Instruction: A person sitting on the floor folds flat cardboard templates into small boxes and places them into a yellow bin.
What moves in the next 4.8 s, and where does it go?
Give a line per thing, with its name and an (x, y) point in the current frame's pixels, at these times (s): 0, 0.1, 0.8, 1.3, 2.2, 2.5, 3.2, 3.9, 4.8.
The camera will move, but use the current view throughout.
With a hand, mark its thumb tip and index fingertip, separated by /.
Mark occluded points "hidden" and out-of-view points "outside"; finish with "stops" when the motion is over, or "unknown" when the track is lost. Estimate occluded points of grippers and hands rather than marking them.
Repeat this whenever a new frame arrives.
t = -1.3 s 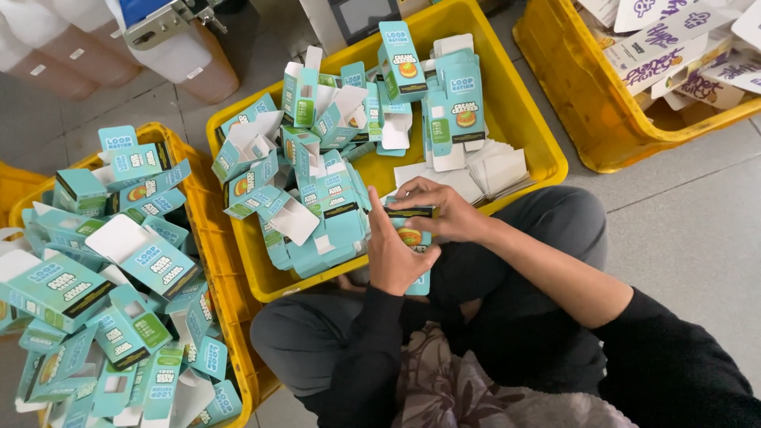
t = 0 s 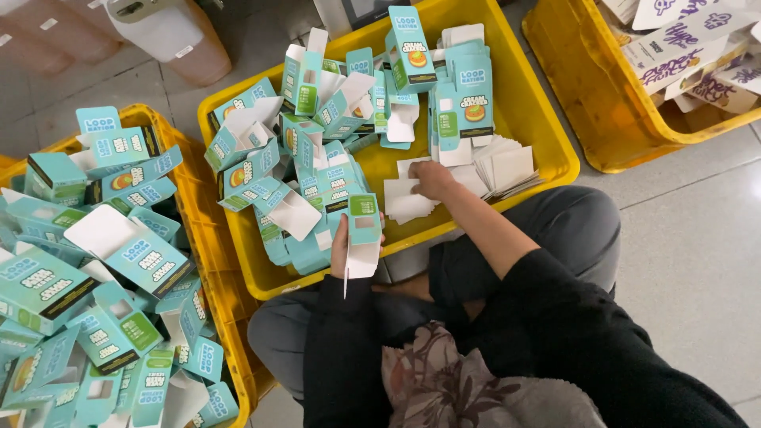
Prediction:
teal cardboard box: (363, 229) (363, 229) (362, 226) (364, 225) (369, 228) (366, 226) (363, 218) (368, 212) (365, 219)
right hand: (414, 194)/(412, 177) (420, 182)/(417, 170) (398, 199)/(391, 195) (425, 190)/(403, 177) (409, 198)/(405, 169) (414, 194)/(411, 188) (421, 215)/(406, 215) (382, 236)/(371, 229) (373, 234)/(361, 231)

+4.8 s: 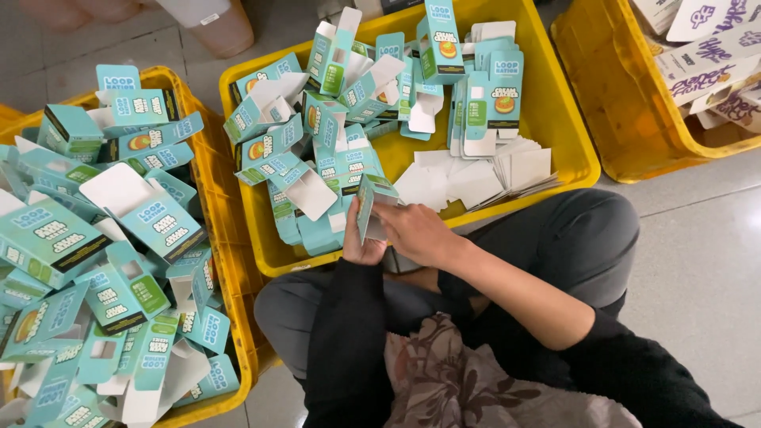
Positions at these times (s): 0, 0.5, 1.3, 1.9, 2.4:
teal cardboard box: (377, 204) (277, 127) (319, 102) stops
flat teal box template: (491, 105) (491, 105) (491, 105) (490, 99) (433, 159)
left hand: (352, 191)/(371, 193) (251, 101)/(214, 111) (348, 204)/(342, 205) (364, 203)/(357, 207) (386, 192)/(380, 179)
right hand: (387, 218)/(375, 215) (450, 204)/(442, 198) (448, 152)/(459, 142) (455, 129)/(516, 97) (430, 178)/(433, 160)

